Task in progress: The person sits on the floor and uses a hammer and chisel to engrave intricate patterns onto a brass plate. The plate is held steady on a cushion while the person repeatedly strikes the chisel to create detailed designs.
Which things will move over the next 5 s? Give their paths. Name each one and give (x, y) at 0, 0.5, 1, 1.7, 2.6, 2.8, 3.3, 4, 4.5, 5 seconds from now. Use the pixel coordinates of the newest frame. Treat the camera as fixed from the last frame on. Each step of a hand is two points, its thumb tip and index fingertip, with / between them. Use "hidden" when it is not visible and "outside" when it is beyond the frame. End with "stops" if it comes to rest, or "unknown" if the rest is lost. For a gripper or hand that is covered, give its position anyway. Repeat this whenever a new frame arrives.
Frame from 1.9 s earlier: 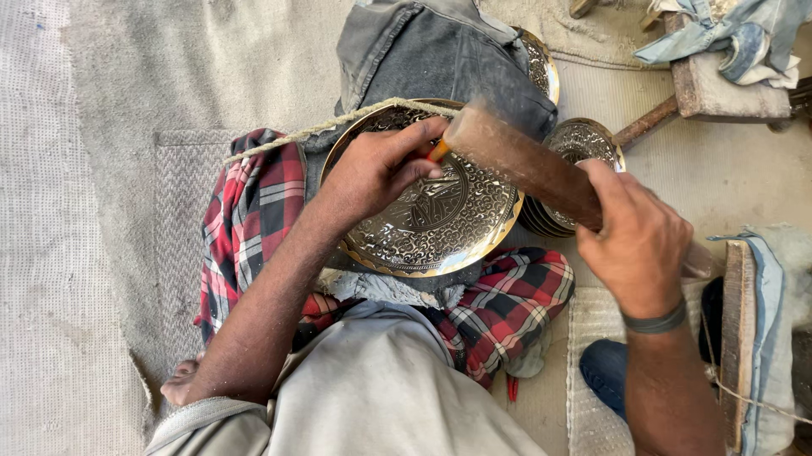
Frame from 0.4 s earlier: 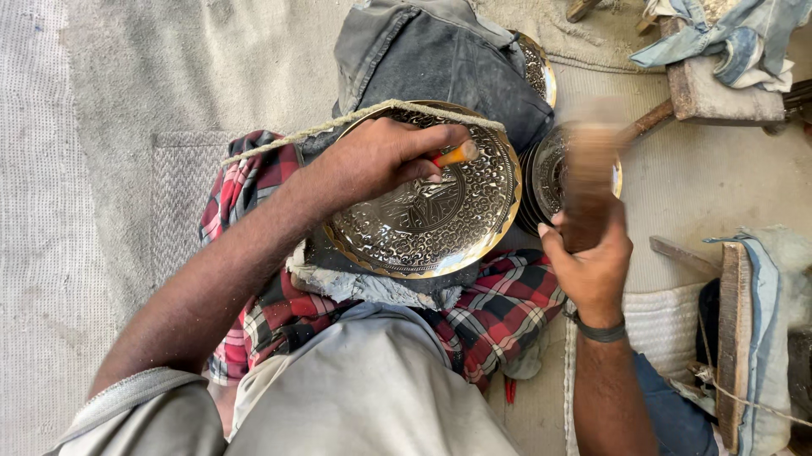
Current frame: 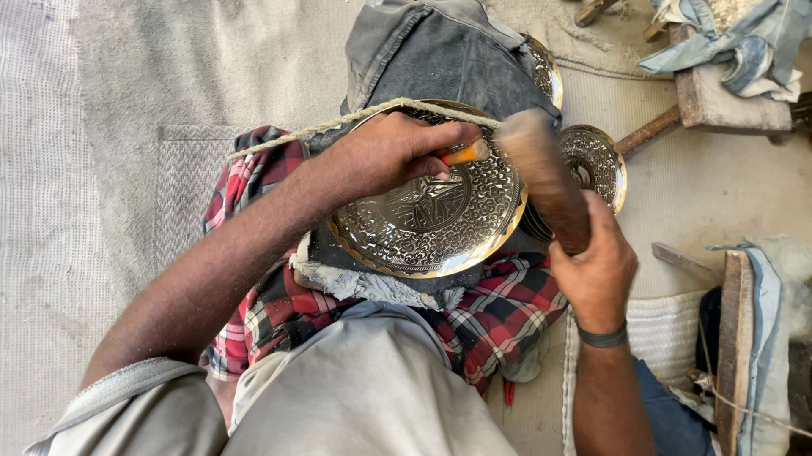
wooden mallet stick: (556, 193) (616, 187) (542, 200) (578, 215) (516, 231) (544, 242) (626, 160) (572, 168) (542, 136) (564, 160)
orange-handled chisel: (459, 156) (459, 158) (462, 163) (459, 170) (452, 164) (398, 121) (403, 133) (407, 136) (395, 130) hidden
left hand: (446, 173)/(475, 133) (449, 176)/(480, 139) (445, 174)/(481, 141) (443, 175)/(486, 148) (434, 170)/(472, 146) (417, 145)/(405, 95) (409, 152)/(404, 106) (418, 155)/(406, 112) (413, 151)/(395, 103) (410, 148)/(394, 114)
right hand: (553, 237)/(582, 193) (552, 230)/(592, 196) (552, 245)/(579, 204) (540, 242)/(569, 218) (510, 272)/(542, 239) (491, 274)/(528, 248) (579, 187)/(637, 125) (597, 173)/(579, 116) (564, 182)/(563, 117) (605, 151)/(572, 104)

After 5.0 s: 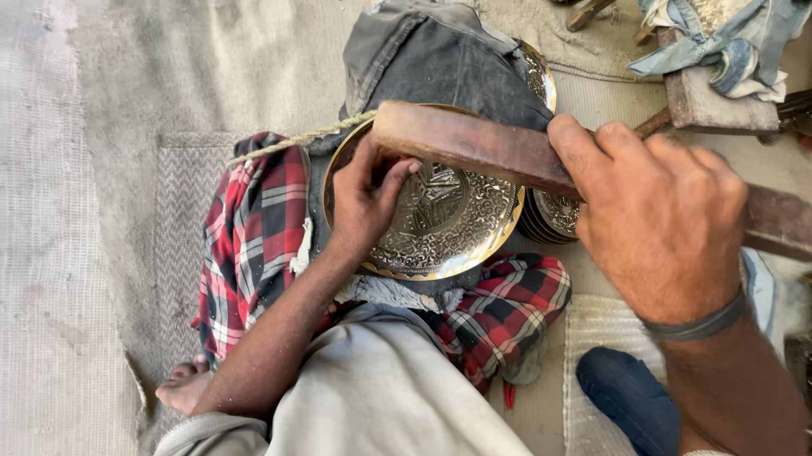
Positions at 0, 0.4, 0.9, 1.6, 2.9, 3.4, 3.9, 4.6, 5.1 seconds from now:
wooden mallet stick: (565, 167) (560, 169) (545, 162) (561, 179) (523, 247) (562, 274) (508, 261) (539, 289) (499, 261)
orange-handled chisel: hidden hidden hidden hidden (491, 191) (491, 196) (488, 202) (484, 203) (478, 206)
left hand: (416, 159)/(399, 128) (416, 159)/(395, 131) (418, 164)/(394, 135) (412, 178)/(393, 165) (478, 201)/(517, 181) (475, 209)/(513, 187) (471, 214)/(516, 199) (466, 216)/(506, 200) (458, 214)/(496, 200)
right hand: (604, 157)/(569, 114) (604, 169)/(565, 123) (553, 187)/(540, 116) (581, 168)/(565, 138) (514, 278)/(541, 266) (500, 287)/(533, 267) (490, 291)/(522, 273) (485, 294)/(516, 278) (484, 296)/(516, 277)

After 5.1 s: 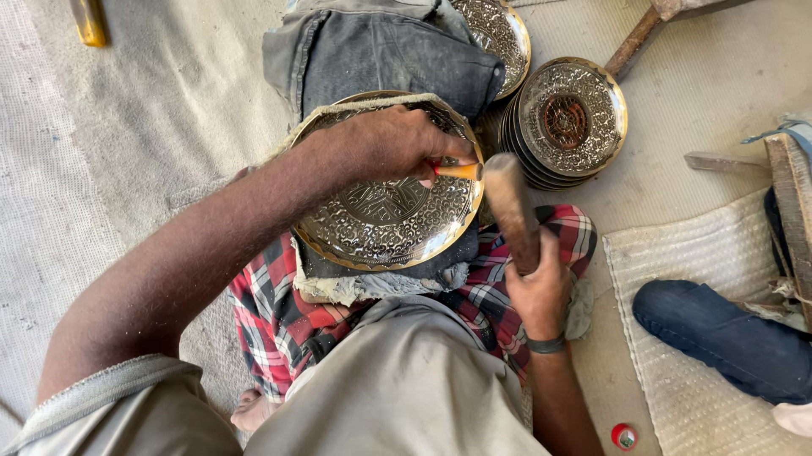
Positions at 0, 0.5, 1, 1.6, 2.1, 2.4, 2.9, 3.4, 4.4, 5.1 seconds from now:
wooden mallet stick: (515, 218) (558, 233) (541, 229) (543, 229) (510, 146) (562, 49) (505, 100) (482, 90) (509, 134) (537, 138)
orange-handled chisel: (455, 171) (450, 175) (444, 175) (377, 119) (356, 124) (353, 127) (355, 123) (358, 120) (401, 116) (407, 117)
left hand: (437, 187)/(474, 158) (435, 191)/(473, 165) (431, 192)/(467, 167) (390, 142)/(386, 98) (380, 136)/(344, 95) (380, 133)/(342, 95) (377, 133)/(348, 101) (378, 135)/(350, 94) (403, 143)/(408, 86) (404, 140)/(416, 87)
right hand: (510, 259)/(537, 230) (505, 255)/(529, 237) (504, 256)/(531, 232) (498, 260)/(523, 237) (530, 195)/(546, 134) (520, 128)/(512, 68) (530, 93)/(479, 33) (530, 127)/(501, 52) (528, 179)/(548, 117) (536, 191)/(562, 140)

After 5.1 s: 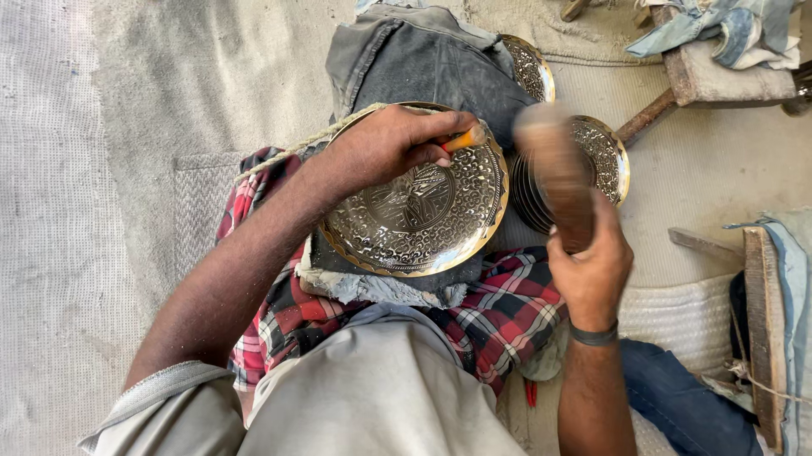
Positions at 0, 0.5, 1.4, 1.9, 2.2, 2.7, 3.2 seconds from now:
wooden mallet stick: (562, 187) (544, 185) (667, 154) (576, 187) (620, 146) (605, 164) (526, 150)
orange-handled chisel: (458, 141) (456, 140) (440, 134) (442, 138) (440, 136) (436, 134) (268, 134)
left hand: (449, 161)/(474, 116) (448, 161)/(473, 121) (445, 159)/(451, 104) (445, 162)/(454, 112) (444, 163)/(452, 114) (439, 159)/(446, 109) (273, 125)/(239, 110)
right hand: (549, 234)/(586, 195) (556, 230)/(597, 189) (572, 194)/(608, 160) (580, 206)/(603, 147) (580, 205)/(605, 148) (570, 198)/(613, 159) (492, 192)/(517, 160)

